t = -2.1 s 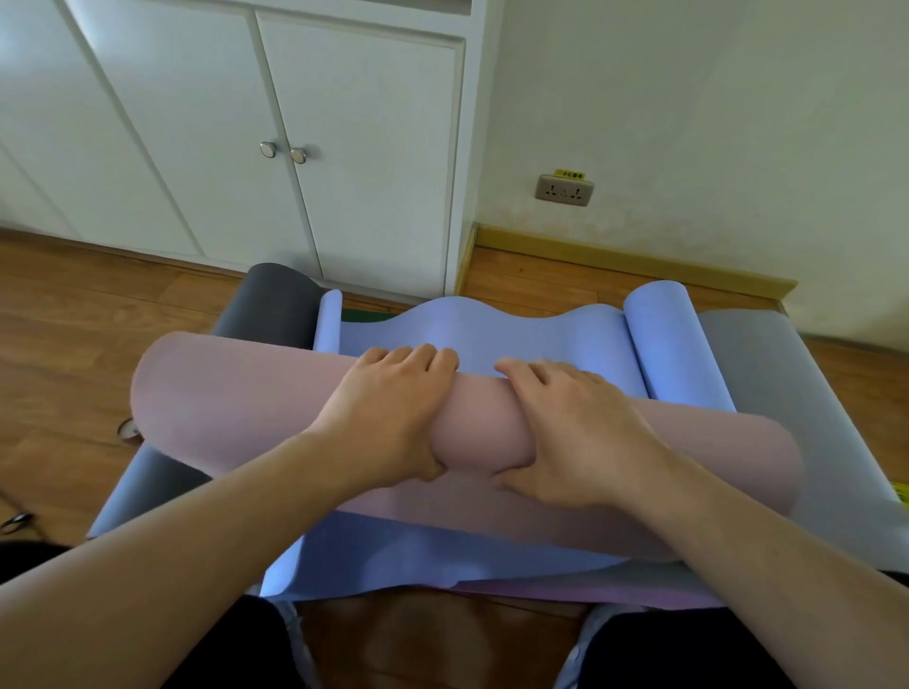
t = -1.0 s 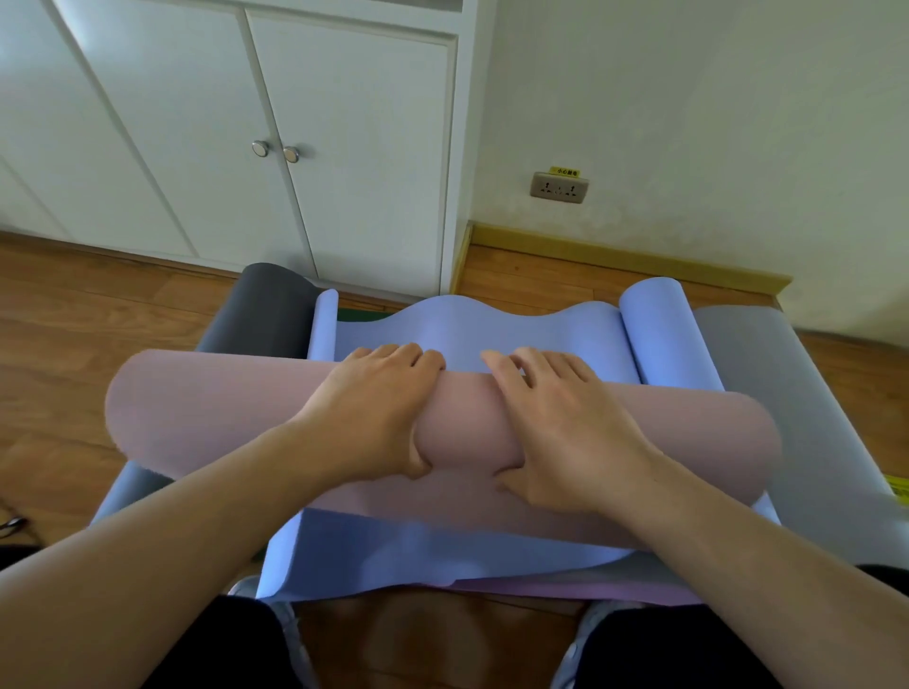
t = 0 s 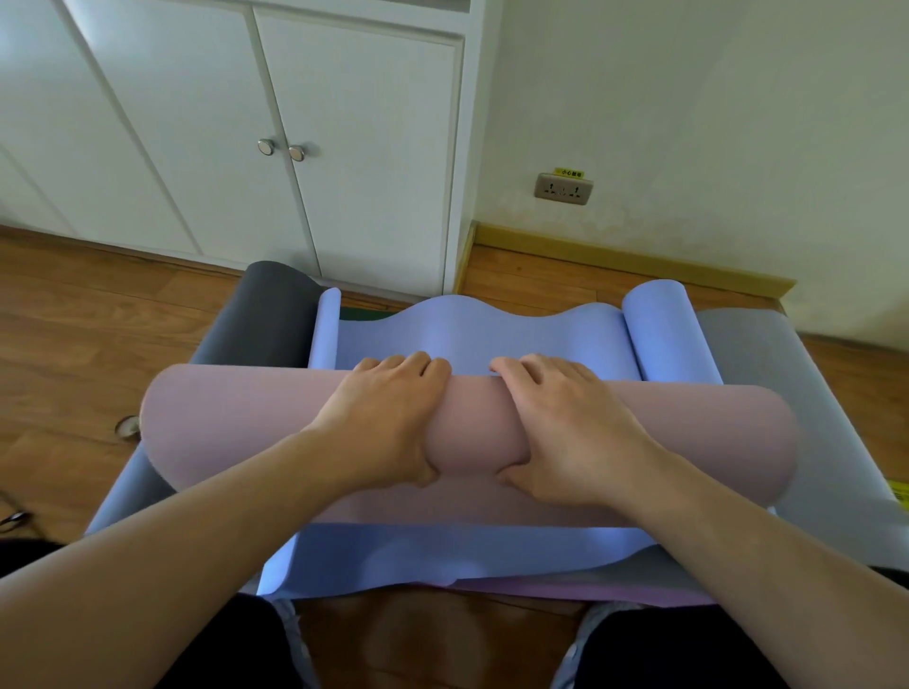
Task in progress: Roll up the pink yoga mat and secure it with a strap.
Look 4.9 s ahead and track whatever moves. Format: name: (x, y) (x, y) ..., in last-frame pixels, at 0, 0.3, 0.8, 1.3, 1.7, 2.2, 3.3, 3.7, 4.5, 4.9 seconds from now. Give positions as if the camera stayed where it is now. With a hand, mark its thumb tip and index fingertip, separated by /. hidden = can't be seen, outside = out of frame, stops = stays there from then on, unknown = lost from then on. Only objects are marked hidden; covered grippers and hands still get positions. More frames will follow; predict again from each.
left hand: (445, 472)/(446, 388) (449, 474)/(450, 382) (446, 478)/(438, 394) (444, 482)/(439, 395) (447, 473)/(448, 389) (451, 476)/(455, 382) (450, 485)/(452, 394) (452, 492)/(449, 383) (453, 481)/(450, 386) (450, 490)/(458, 396)
right hand: (494, 477)/(492, 374) (503, 464)/(495, 380) (508, 480)/(491, 374) (504, 492)/(486, 374) (495, 485)/(489, 371) (495, 481)/(491, 387) (497, 485)/(486, 385) (506, 474)/(488, 385) (495, 502)/(482, 368) (491, 501)/(488, 398)

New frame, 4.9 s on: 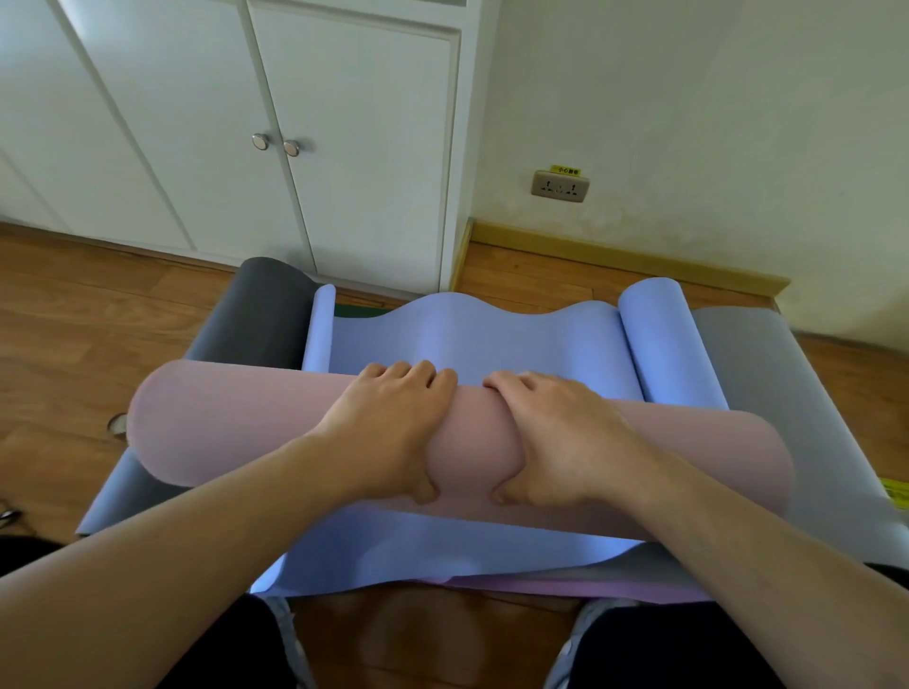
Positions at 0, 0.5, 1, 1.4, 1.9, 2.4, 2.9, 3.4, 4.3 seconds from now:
pink yoga mat: (466, 449) (469, 461) (471, 458) (465, 447) (458, 452) (457, 458) (451, 460) (458, 374) (478, 310)
left hand: (445, 487)/(453, 392) (454, 496)/(463, 390) (451, 494)/(462, 385) (460, 495)/(464, 379) (452, 496)/(453, 393) (453, 494)/(453, 396) (453, 487)/(456, 383) (447, 408)/(419, 327) (450, 303)/(407, 275)
right hand: (486, 497)/(484, 394) (490, 500)/(484, 402) (493, 498)/(479, 393) (491, 481)/(478, 384) (488, 486)/(474, 385) (486, 495)/(471, 382) (483, 505)/(470, 370) (507, 388)/(512, 333) (550, 315)/(605, 310)

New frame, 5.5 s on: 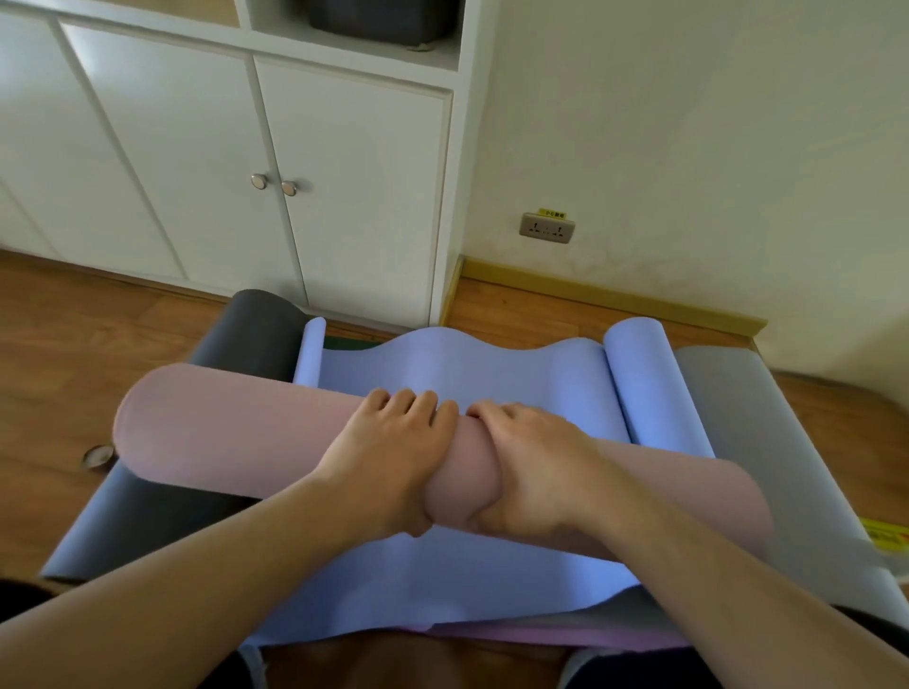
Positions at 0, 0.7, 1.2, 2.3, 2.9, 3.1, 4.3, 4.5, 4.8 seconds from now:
pink yoga mat: (457, 469) (441, 468) (457, 468) (461, 389) (415, 388) (427, 443) outside outside outside
left hand: (432, 512)/(448, 418) (437, 516)/(435, 418) (424, 501)/(457, 399) (435, 439)/(410, 355) (448, 321)/(386, 263) (492, 423)/(413, 317) (510, 632)/(454, 405) (519, 640)/(466, 415) (540, 674)/(477, 427)
right hand: (457, 523)/(463, 422) (461, 540)/(451, 393) (449, 519)/(458, 417) (453, 446)/(487, 366) (397, 525)/(443, 419) (479, 441)/(495, 349) (471, 599)/(512, 389) (507, 370)/(501, 280) (348, 453)/(376, 410)

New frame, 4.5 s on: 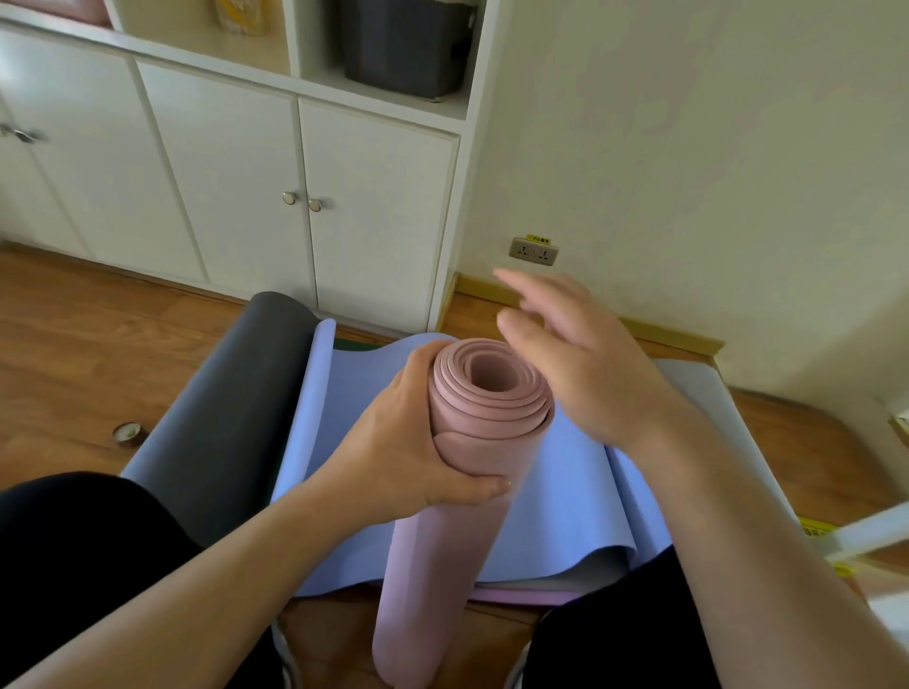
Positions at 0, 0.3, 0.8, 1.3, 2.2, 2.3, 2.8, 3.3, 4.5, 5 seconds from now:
pink yoga mat: (447, 523) (443, 540) (436, 547) (439, 543) (447, 563) (446, 557) (460, 549) (461, 551) (447, 558) (446, 558)
left hand: (505, 485)/(477, 347) (518, 501)/(481, 361) (512, 507)/(451, 371) (492, 491)/(444, 448) (476, 475)/(449, 469) (474, 462)/(447, 458) (479, 476)/(451, 468) (454, 467)/(432, 448) (473, 422)/(421, 454) (469, 433)/(418, 462)
right hand: (504, 310)/(501, 266) (402, 368)/(410, 356) (419, 338)/(442, 385) (426, 334)/(456, 393) (464, 365)/(492, 423) (454, 358)/(486, 417) (437, 385)/(475, 430) (439, 400)/(473, 441) (435, 454)/(438, 373) (478, 336)/(494, 391)

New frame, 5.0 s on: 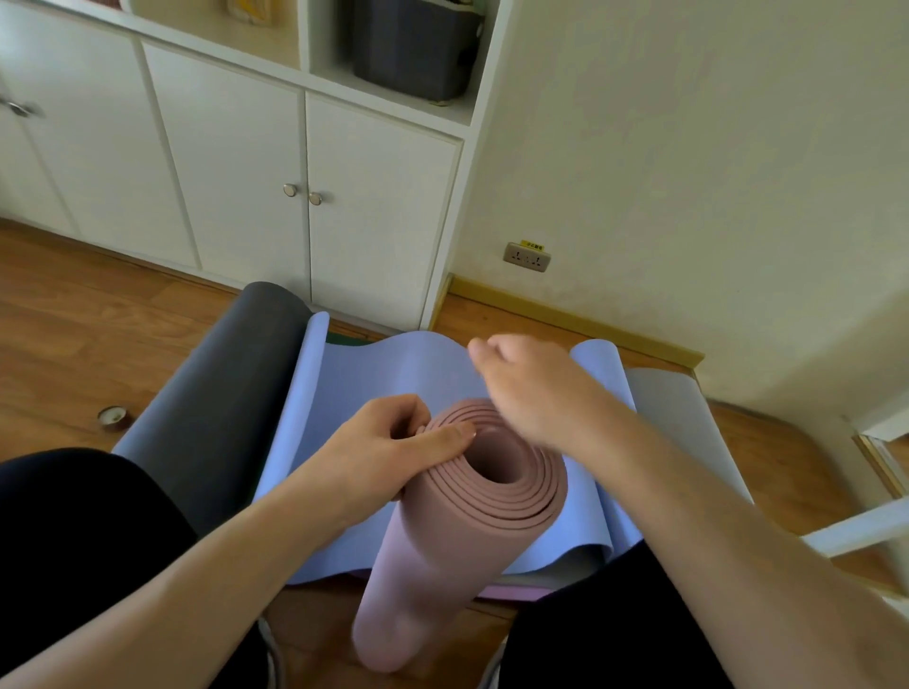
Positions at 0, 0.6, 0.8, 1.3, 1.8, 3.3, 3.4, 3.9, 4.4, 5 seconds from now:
pink yoga mat: (443, 540) (440, 541) (412, 544) (452, 529) (596, 523) (648, 520) (647, 518) (700, 513) (624, 417) (458, 507)
black elastic strap loop: hidden hidden hidden hidden hidden outside outside (829, 654) (827, 356) (549, 382)
left hand: (471, 423)/(417, 451) (464, 409)/(416, 440) (440, 389)/(409, 417) (468, 500)/(473, 398) (713, 486)/(677, 354) (726, 655)/(755, 606) (725, 656)/(755, 608) (768, 592)/(784, 532) (702, 400)/(713, 280) (552, 478)/(511, 334)
right hand: (481, 333)/(493, 386) (458, 356)/(468, 391) (408, 522)/(408, 397) (471, 445)/(485, 377) (676, 359)/(668, 345) outside outside (837, 644)/(810, 629) (785, 346)/(788, 298) (521, 490)/(462, 297)

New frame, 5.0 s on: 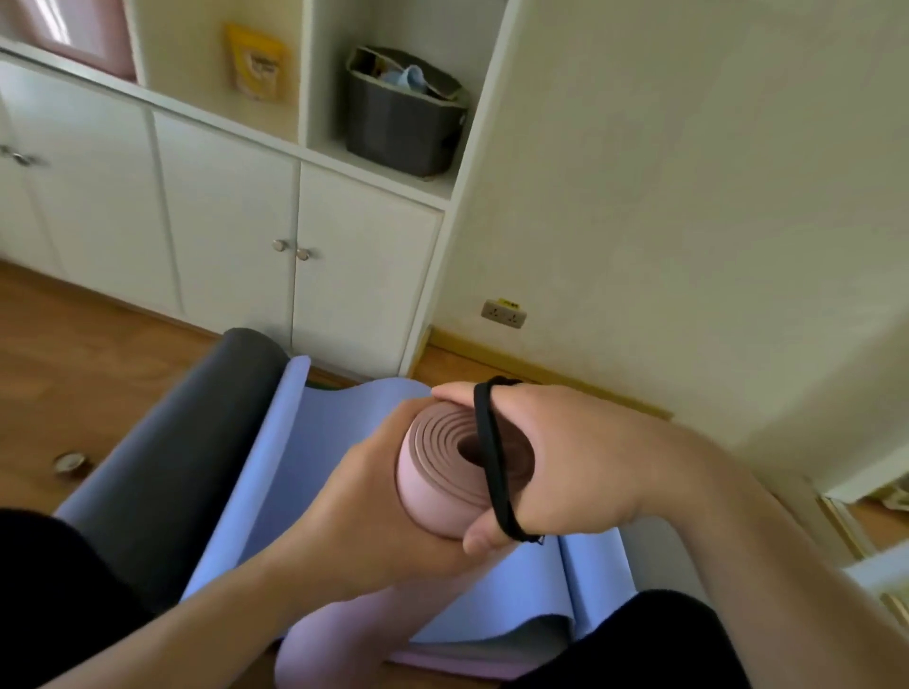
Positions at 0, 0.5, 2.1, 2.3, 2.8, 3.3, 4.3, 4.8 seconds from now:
pink yoga mat: (405, 575) (394, 609) (416, 609) (421, 609) (416, 602) (438, 603) (417, 575) (420, 593)
black elastic strap loop: (491, 457) (465, 486) (463, 572) (461, 574) (414, 629) (428, 630) (402, 621) (396, 660)
left hand: (497, 547)/(466, 407) (469, 584)/(449, 449) (401, 501)/(412, 500) (394, 510)/(403, 509) (341, 585)/(352, 577) (399, 581)/(390, 605) (362, 582)/(357, 585) (368, 560)/(382, 572)
right hand: (460, 561)/(420, 375) (433, 560)/(437, 465) (524, 472)/(465, 521) (531, 480)/(472, 524) (484, 589)/(456, 587) (515, 586)/(510, 593) (462, 627)/(452, 625) (465, 605)/(434, 595)

